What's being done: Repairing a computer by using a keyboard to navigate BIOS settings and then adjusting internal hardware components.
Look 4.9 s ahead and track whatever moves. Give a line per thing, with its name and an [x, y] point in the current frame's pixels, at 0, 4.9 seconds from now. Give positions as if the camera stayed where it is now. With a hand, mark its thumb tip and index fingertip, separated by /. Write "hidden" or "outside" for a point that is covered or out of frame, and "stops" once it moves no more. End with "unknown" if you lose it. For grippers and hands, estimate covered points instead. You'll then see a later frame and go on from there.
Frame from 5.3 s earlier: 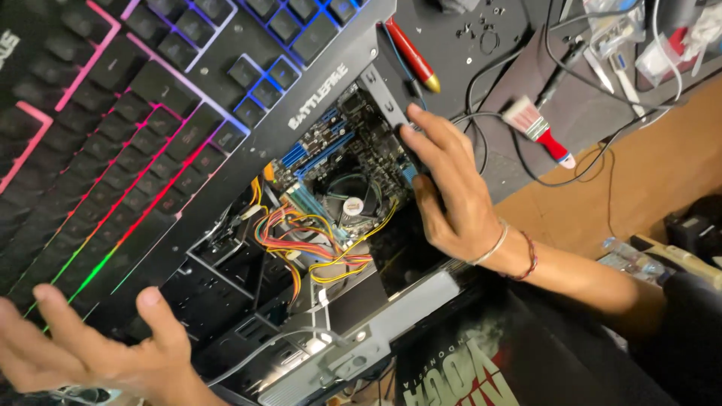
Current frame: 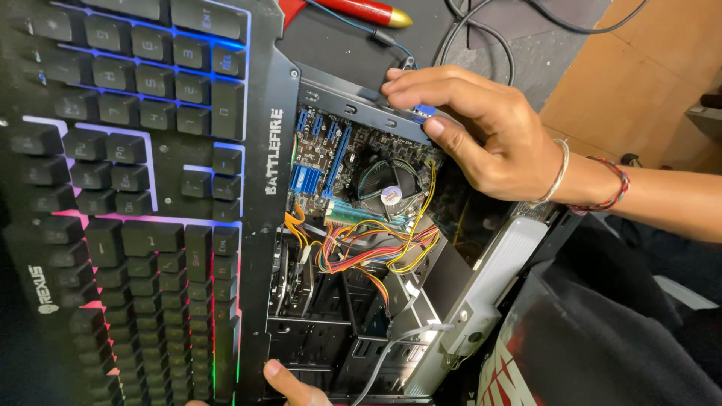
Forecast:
right hand: [428, 117]/[397, 102] [412, 109]/[375, 100]

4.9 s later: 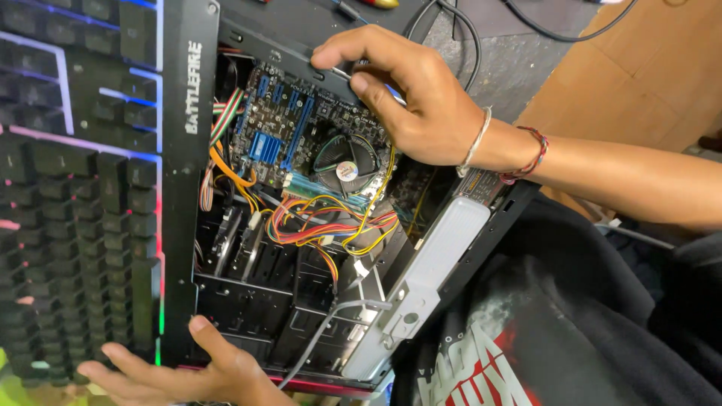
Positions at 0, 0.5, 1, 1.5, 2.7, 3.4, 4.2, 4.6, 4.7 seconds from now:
right hand: [360, 76]/[322, 62] [367, 63]/[331, 50] [366, 64]/[330, 51] [362, 67]/[322, 59] [259, 157]/[114, 141] [242, 177]/[110, 161] [258, 189]/[127, 179] [280, 178]/[193, 178] [288, 179]/[220, 182]

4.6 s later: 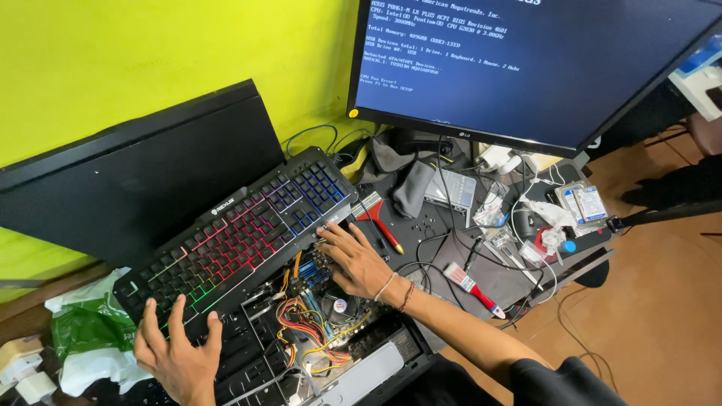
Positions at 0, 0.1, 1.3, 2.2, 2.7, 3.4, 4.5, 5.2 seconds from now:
gray LED light bar with cable: [335, 392] [335, 392] [335, 392] [335, 392] [335, 392] [326, 403] [333, 373] [327, 347]
left hand: [208, 313]/[182, 300] [207, 313]/[182, 300] [205, 314]/[181, 300] [229, 381]/[198, 373] outside outside [347, 399]/[310, 399] [344, 366]/[309, 365]
right hand: [335, 271]/[317, 248] [339, 272]/[323, 255] [342, 278]/[337, 272] [349, 293]/[345, 291] [363, 351]/[359, 344] [389, 396]/[386, 391] [382, 369]/[366, 349] [369, 334]/[359, 322]

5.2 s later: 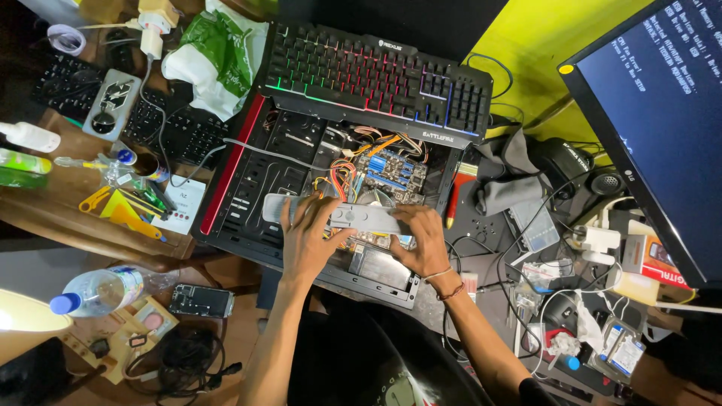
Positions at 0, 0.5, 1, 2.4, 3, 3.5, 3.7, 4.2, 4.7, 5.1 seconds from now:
gray LED light bar with cable: [345, 217] [347, 216] [347, 215] [355, 210] [353, 202] [359, 200] stops
left hand: [357, 230]/[340, 200] [356, 230]/[342, 201] [356, 228]/[344, 200] [314, 220]/[303, 199] [312, 216]/[298, 195] stops
right hand: [390, 234]/[393, 218] [393, 235]/[397, 220] [392, 234]/[396, 218] [399, 226]/[398, 203] [400, 220]/[396, 197] [411, 219]/[408, 195] [409, 221]/[406, 197] [399, 223]/[406, 196] [372, 218]/[384, 191] [370, 220]/[380, 191]

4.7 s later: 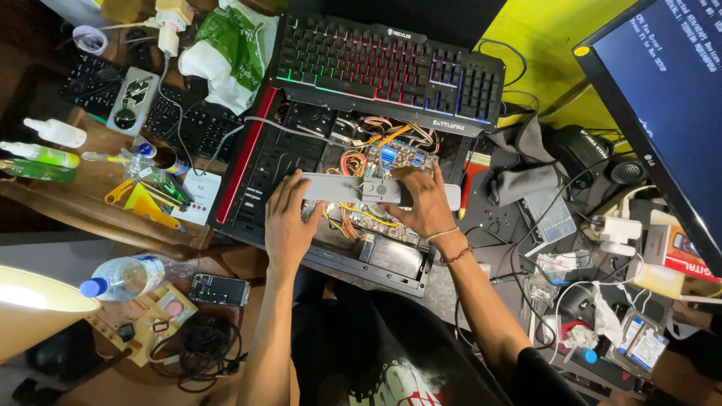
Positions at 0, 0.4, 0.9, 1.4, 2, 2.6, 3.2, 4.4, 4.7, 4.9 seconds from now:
left hand: [324, 202]/[308, 182] [325, 202]/[309, 182] [325, 203]/[309, 181] [374, 212]/[370, 171] [371, 210]/[374, 166] [371, 209]/[375, 164] [355, 212]/[345, 164] [331, 206]/[310, 169] [300, 192]/[283, 175] [263, 195]/[264, 203]
right hand: [383, 206]/[394, 179] [381, 208]/[391, 180] [382, 211]/[390, 180] [390, 213]/[400, 176] [391, 213]/[400, 177] [391, 213]/[401, 179] [397, 215]/[406, 180] [398, 210]/[409, 182] [380, 209]/[391, 184] [373, 208]/[383, 184]

